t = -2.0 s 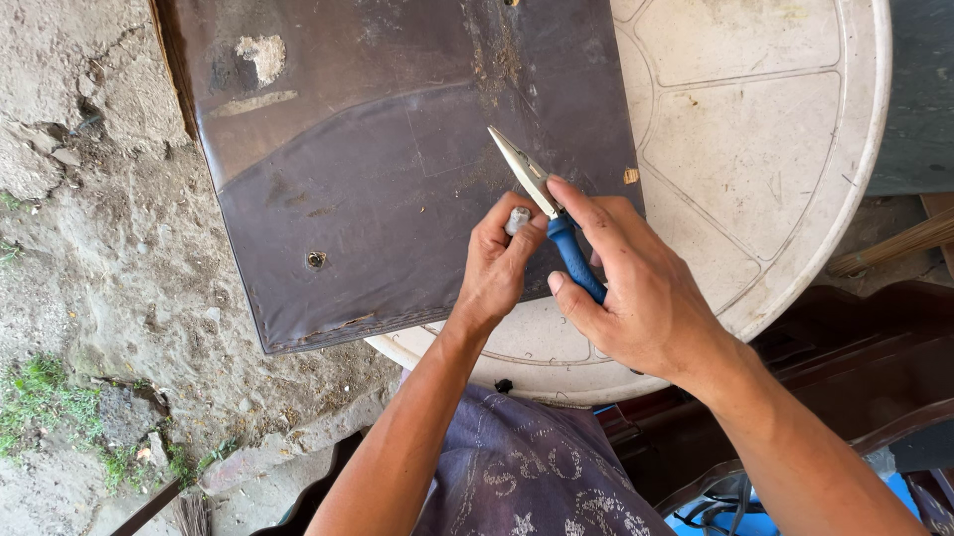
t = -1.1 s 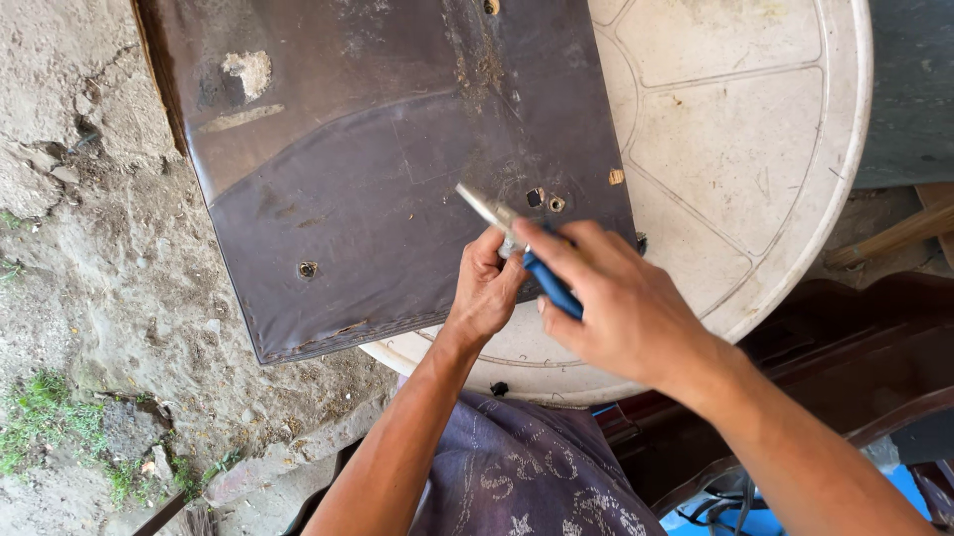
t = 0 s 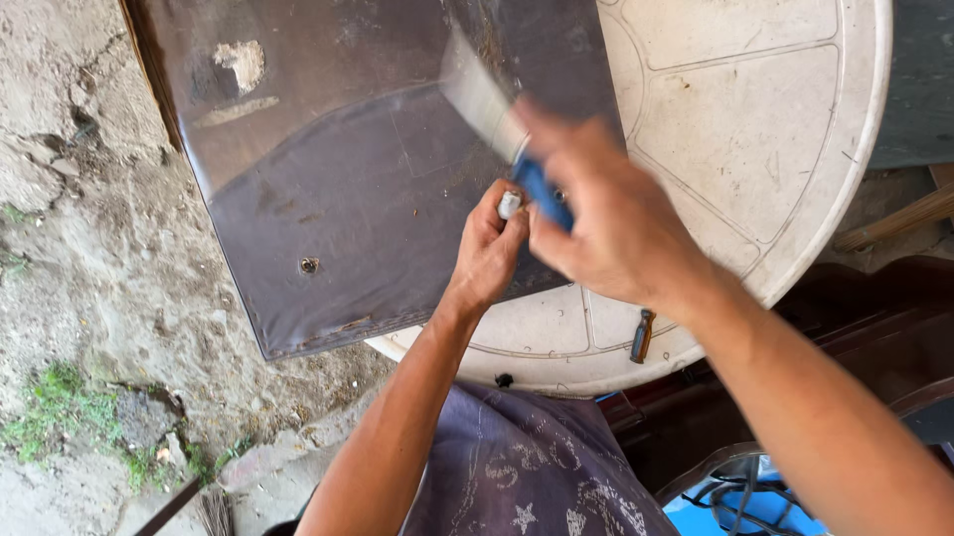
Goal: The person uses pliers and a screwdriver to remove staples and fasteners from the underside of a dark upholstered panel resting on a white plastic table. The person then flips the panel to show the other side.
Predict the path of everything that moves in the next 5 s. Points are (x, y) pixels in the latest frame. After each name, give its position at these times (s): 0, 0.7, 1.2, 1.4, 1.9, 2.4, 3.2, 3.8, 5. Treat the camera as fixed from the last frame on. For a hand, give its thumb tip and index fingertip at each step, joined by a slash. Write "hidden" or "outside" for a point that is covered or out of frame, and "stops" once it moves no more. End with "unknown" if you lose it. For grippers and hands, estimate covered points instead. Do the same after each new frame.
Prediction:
needle-nose pliers with blue and yellow handles: (525, 164) (592, 256) (543, 151) (516, 108) (513, 166) (540, 168) (553, 159) (522, 136) (562, 334)
screwdriver with stubby white handle: (505, 234) (482, 228) (483, 225) (485, 230) (491, 233) (491, 238) (496, 233) (500, 240) (480, 259)
left hand: (526, 219)/(531, 216) (490, 173)/(492, 185) (491, 176)/(493, 191) (493, 176)/(496, 190) (498, 173)/(501, 185) (496, 170)/(496, 185) (510, 171)/(509, 189) (518, 177)/(517, 191) (505, 226)/(503, 239)
right hand: (537, 224)/(533, 118) (597, 289)/(586, 240) (541, 211)/(547, 126) (504, 164)/(513, 62) (520, 200)/(515, 149) (550, 201)/(543, 155) (548, 202)/(552, 137) (531, 173)/(522, 115) (567, 365)/(551, 322)

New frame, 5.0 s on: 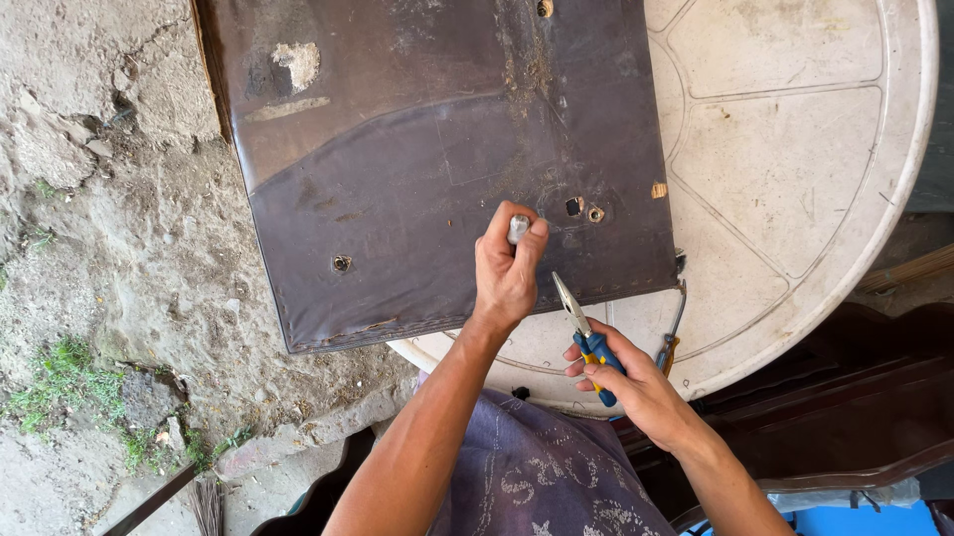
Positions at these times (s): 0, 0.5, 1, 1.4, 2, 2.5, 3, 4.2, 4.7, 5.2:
needle-nose pliers with blue and yellow handles: (587, 337) (606, 308) (581, 303) (574, 316) (575, 322) (596, 349) (597, 332) (592, 329) (569, 304) (535, 281)
screwdriver with stubby white handle: (513, 256) (525, 273) (526, 297) (523, 298) (525, 302) (522, 300) (519, 297) (534, 311) (530, 302) (518, 290)
left hand: (539, 225)/(536, 237) (550, 266)/(547, 247) (530, 301)/(539, 273) (528, 302)/(536, 274) (524, 308)/(536, 282) (532, 314)/(545, 294) (528, 298)/(527, 279) (528, 313)/(547, 279) (525, 310)/(533, 287) (524, 295)/(527, 285)
right hand: (591, 368)/(577, 324) (594, 352)/(608, 268) (577, 348)/(575, 258) (583, 363)/(563, 272) (583, 367)/(563, 279) (584, 371)/(581, 319) (594, 363)/(601, 294) (591, 362)/(593, 293) (579, 348)/(566, 277) (557, 307)/(538, 238)

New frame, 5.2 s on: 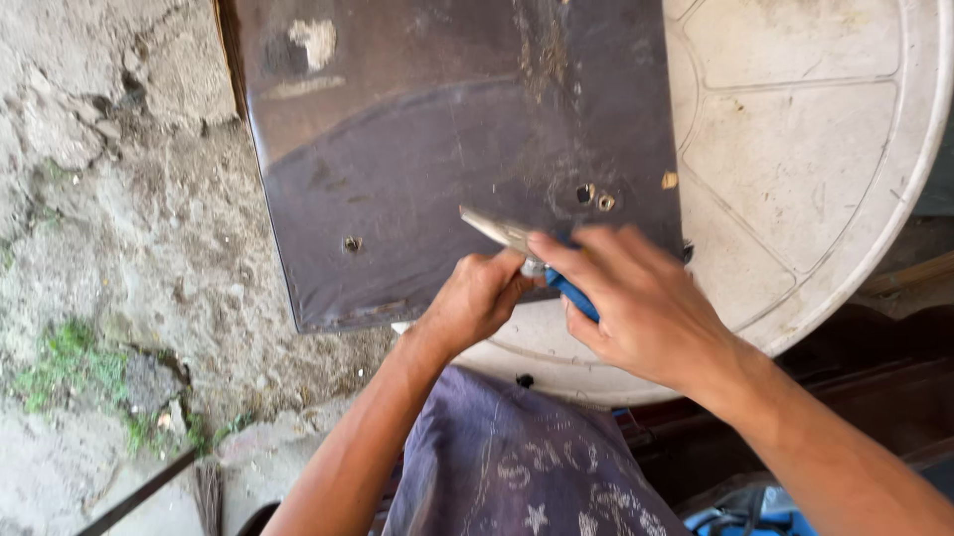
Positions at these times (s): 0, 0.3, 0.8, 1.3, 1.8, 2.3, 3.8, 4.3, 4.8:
needle-nose pliers with blue and yellow handles: (547, 265) (547, 255) (548, 127) (542, 99) (537, 189) (568, 197) (547, 167) (524, 169) (597, 296)
screwdriver with stubby white handle: (526, 277) (523, 272) (516, 256) (517, 246) (495, 245) (505, 227) (524, 240) (511, 232) (508, 233)
left hand: (532, 282)/(536, 272) (534, 274)/(530, 262) (527, 257)/(527, 248) (530, 246)/(531, 247) (516, 234)/(521, 239) (515, 234)/(517, 237) (532, 240)/(532, 242) (524, 251)/(527, 254) (522, 234)/(526, 242)
right hand: (568, 292)/(551, 221) (568, 278)/(537, 206) (529, 206)/(518, 125) (546, 159)/(536, 87) (559, 217)/(529, 159) (563, 234)/(563, 174) (553, 190)/(519, 125) (525, 206)/(512, 148) (602, 336)/(577, 288)

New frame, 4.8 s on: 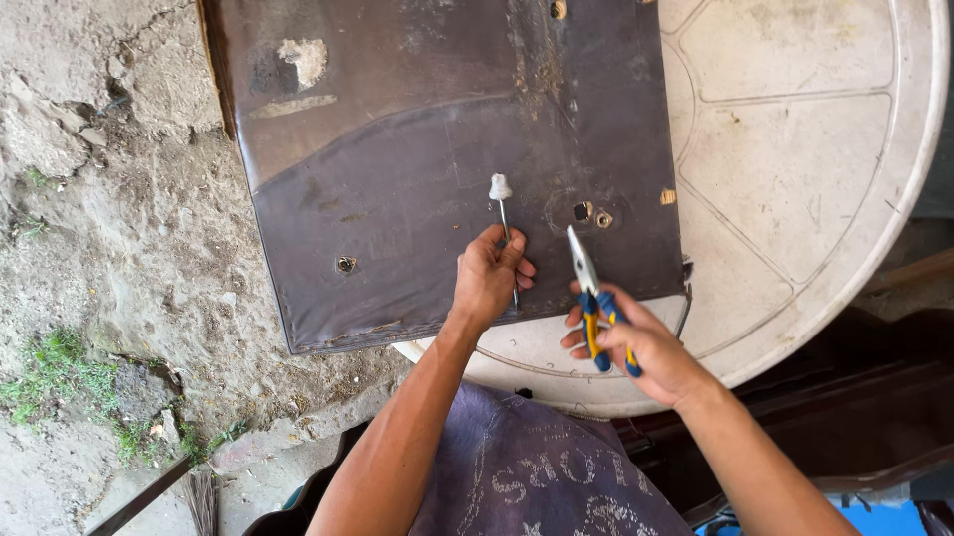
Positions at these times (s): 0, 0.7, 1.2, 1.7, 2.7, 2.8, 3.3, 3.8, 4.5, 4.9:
needle-nose pliers with blue and yellow handles: (595, 301) (565, 381) (568, 377) (571, 360) (584, 382) (590, 379) (592, 360) (595, 353) (590, 354) (587, 336)
screwdriver with stubby white handle: (507, 238) (501, 242) (459, 248) (457, 247) (505, 276) (498, 277) (502, 290) (505, 292) stops
left hand: (521, 239)/(524, 247) (515, 235)/(521, 244) (470, 238)/(479, 244) (468, 237)/(477, 244) (519, 280)/(514, 280) (516, 283)/(514, 282) (518, 290)/(516, 287) (521, 295)/(518, 293) stops
right hand: (599, 340)/(575, 292) (578, 406)/(546, 375) (577, 384)/(546, 376) (568, 370)/(565, 336) (578, 406)/(569, 383) (582, 402)/(575, 380) (583, 389)/(569, 346) (593, 394)/(577, 324) (593, 393)/(578, 329) (590, 389)/(585, 303)

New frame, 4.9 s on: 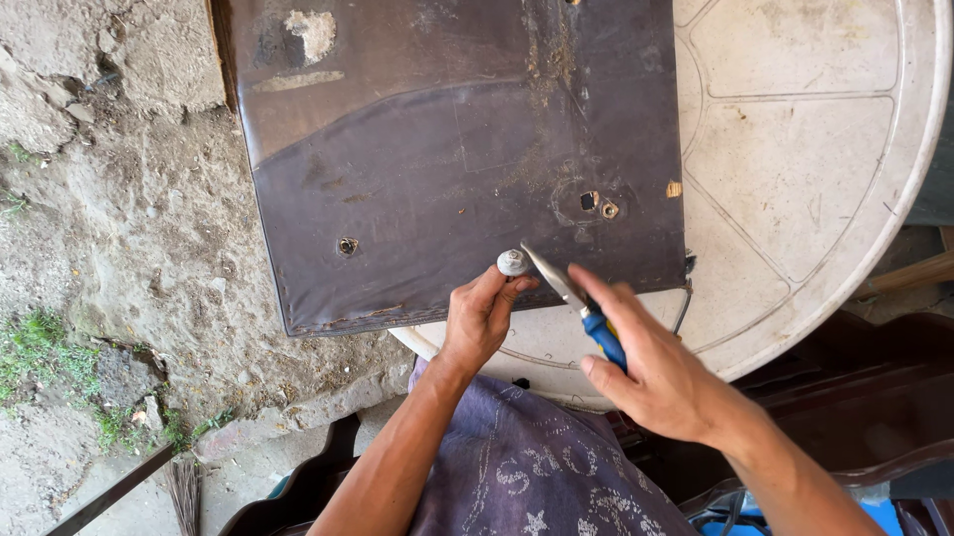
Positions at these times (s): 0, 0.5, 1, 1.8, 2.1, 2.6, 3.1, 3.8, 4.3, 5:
needle-nose pliers with blue and yellow handles: (590, 316) (570, 286) (565, 260) (580, 211) (611, 259) (603, 285) (595, 285) (560, 322) (549, 292) (591, 298)
screwdriver with stubby white handle: (510, 278) (514, 292) (517, 286) (499, 223) (497, 230) (498, 242) (514, 271) (518, 285) (511, 270) (516, 293)
left hand: (526, 281)/(528, 275) (518, 287)/(525, 281) (521, 284)/(525, 280) (518, 245)/(517, 256) (514, 244)/(516, 254) (515, 253)/(516, 261) (526, 279)/(524, 279) (518, 287)/(525, 286) (523, 285)/(527, 273) (524, 294)/(527, 287)
right hand: (592, 369)/(589, 284) (575, 318)/(540, 240) (587, 301)/(514, 242) (575, 249)/(568, 163) (593, 286)/(603, 218) (586, 309)/(592, 246) (580, 317)/(586, 252) (567, 349)/(531, 282) (542, 334)/(526, 236) (557, 324)/(572, 240)

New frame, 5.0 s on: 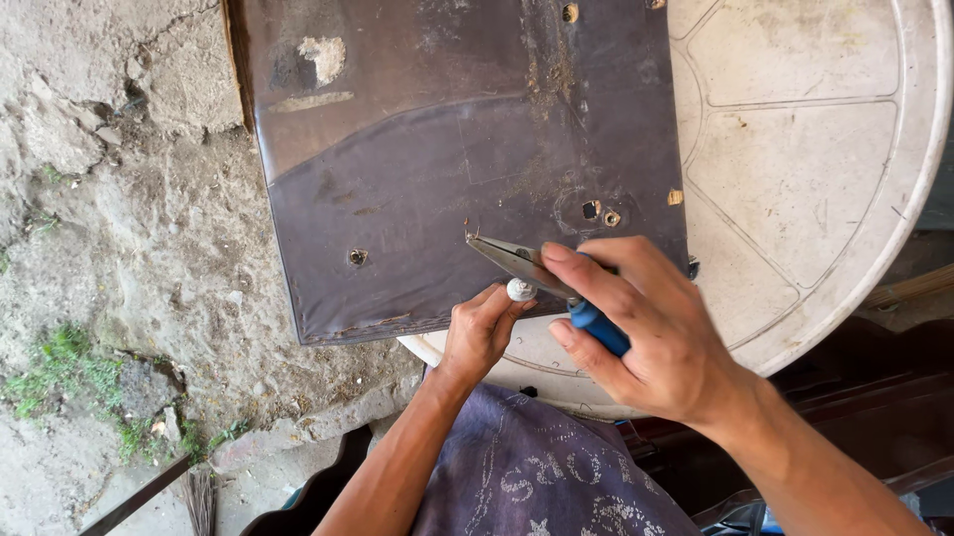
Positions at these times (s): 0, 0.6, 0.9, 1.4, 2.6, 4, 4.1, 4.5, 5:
needle-nose pliers with blue and yellow handles: (578, 298) (539, 230) (501, 189) (527, 178) (485, 198) (510, 173) (524, 182) (520, 164) (561, 207)
screwdriver with stubby white handle: (519, 298) (508, 261) (504, 246) (505, 234) (510, 257) (506, 242) (510, 241) (505, 244) (503, 247)
left hand: (526, 298)/(529, 292) (525, 278)/(509, 285) (522, 266)/(503, 275) (522, 255)/(502, 270) (515, 236)/(501, 223) (517, 212)/(509, 195) (513, 211)/(507, 193) (512, 211)/(503, 195) (512, 218)/(498, 192)
right hand: (548, 325)/(556, 242) (537, 257)/(515, 185) (496, 210)/(483, 151) (510, 195)/(515, 136) (486, 215)/(469, 156) (510, 191)/(488, 138) (527, 205)/(499, 171) (510, 179)/(512, 121) (544, 220)/(551, 167)

